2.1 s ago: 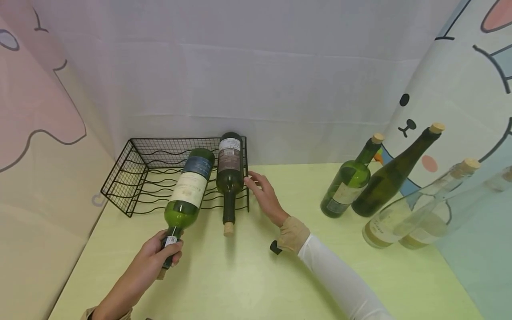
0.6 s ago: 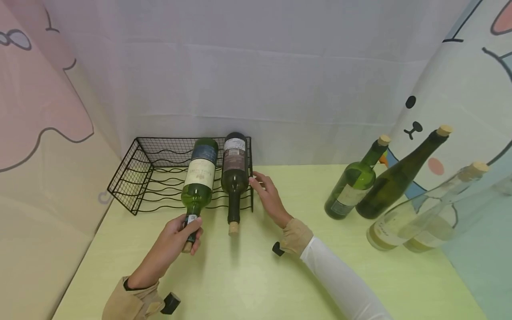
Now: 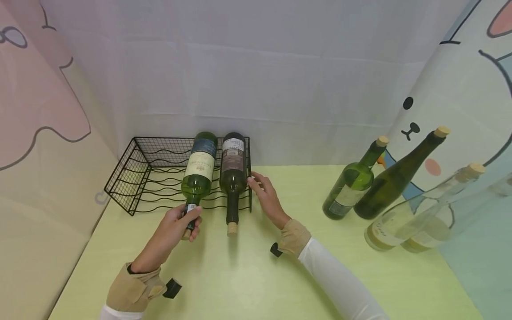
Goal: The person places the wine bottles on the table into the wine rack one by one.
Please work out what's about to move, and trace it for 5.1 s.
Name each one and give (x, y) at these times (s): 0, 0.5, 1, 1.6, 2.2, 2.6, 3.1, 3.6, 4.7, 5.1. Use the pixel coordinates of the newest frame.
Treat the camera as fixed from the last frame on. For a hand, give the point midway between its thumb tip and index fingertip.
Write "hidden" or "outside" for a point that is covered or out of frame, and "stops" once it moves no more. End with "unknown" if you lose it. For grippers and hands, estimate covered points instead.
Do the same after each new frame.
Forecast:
left hand: (200, 212) (201, 210) (205, 209) (204, 212) (203, 209) (197, 204) (182, 195) (185, 186) (278, 261) (273, 261)
right hand: (250, 175) (250, 175) (250, 176) (250, 176) (250, 176) (250, 176) (253, 177) (284, 202) (349, 191) (341, 185)

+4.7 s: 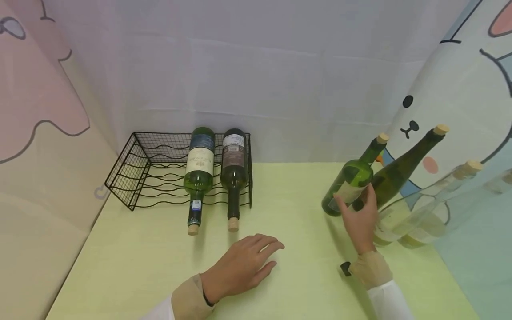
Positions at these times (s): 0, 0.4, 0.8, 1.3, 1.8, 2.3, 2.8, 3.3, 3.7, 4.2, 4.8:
green wine bottle with grey and cream label: (353, 179) (352, 179) (344, 177) (347, 193) (338, 200) (316, 202) (299, 197) (288, 198) (282, 198) (279, 198) (271, 197)
left hand: (278, 256) (274, 256) (269, 257) (273, 260) (280, 268) (292, 262) (288, 219) (268, 198) (259, 203) (246, 207) (240, 204)
right hand: (349, 188) (341, 182) (325, 189) (329, 206) (330, 218) (324, 217) (320, 205) (316, 199) (317, 194) (318, 194) (311, 194)

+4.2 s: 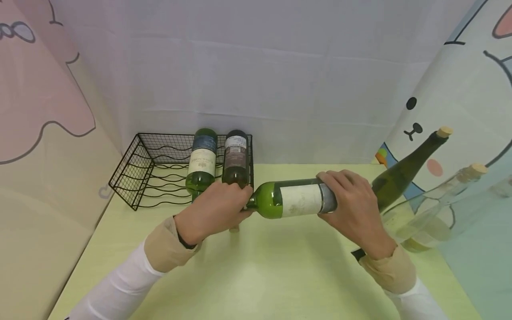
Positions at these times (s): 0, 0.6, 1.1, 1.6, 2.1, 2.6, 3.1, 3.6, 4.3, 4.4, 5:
green wine bottle with grey and cream label: (279, 199) (272, 198) (256, 190) (223, 165) (203, 156) (175, 152) (163, 162) (163, 169) (163, 174) stops
left hand: (246, 208) (240, 205) (227, 206) (204, 187) (191, 183) (172, 191) (161, 198) (158, 202) (161, 203) stops
right hand: (319, 195) (312, 195) (321, 178) (295, 167) (262, 159) (253, 156) stops

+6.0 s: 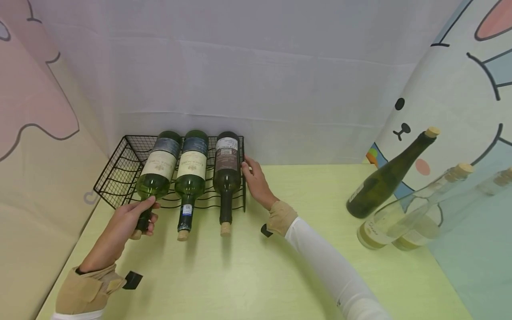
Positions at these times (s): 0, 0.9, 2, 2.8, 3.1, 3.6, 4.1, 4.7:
clear wine bottle with white and gold label: (405, 212) (405, 212) (405, 212) (405, 212) (405, 212) (404, 212) (389, 212) (349, 215)
left hand: (155, 203) (129, 197) (265, 252) (262, 254) (260, 256) (258, 259) (262, 267) (266, 275)
right hand: (243, 159) (244, 159) (275, 182) (393, 214) (406, 211) (385, 214) (362, 223) (331, 233)

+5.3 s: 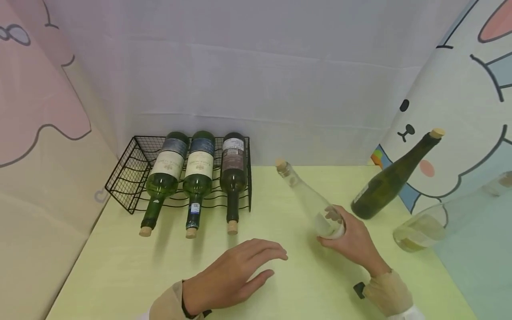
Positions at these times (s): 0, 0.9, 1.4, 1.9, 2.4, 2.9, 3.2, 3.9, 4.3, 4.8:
clear wine bottle with white and gold label: (317, 208) (283, 215) (279, 221) (270, 217) (251, 196) (223, 175) (200, 166) (166, 157) (142, 156) (127, 161)
left hand: (278, 265) (256, 212) (245, 230) (232, 228) (212, 220) (193, 212) (182, 203) (157, 194) (135, 192) (123, 197)
right hand: (322, 224) (315, 216) (312, 216) (306, 211) (321, 189) (285, 182) (269, 178) (250, 169) stops

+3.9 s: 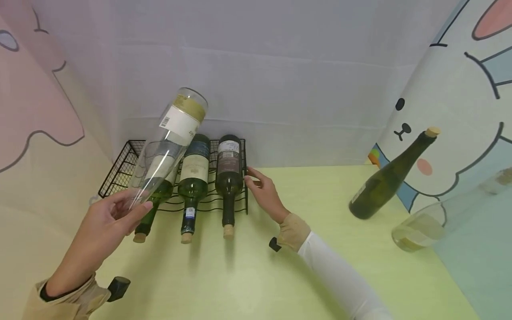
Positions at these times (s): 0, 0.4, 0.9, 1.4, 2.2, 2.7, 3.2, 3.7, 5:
clear wine bottle with white and gold label: (159, 161) (135, 161) (120, 166) (119, 179) (123, 182) stops
left hand: (150, 199) (128, 198) (116, 203) (116, 212) (118, 215) (109, 212) (108, 215) (112, 214) (111, 212)

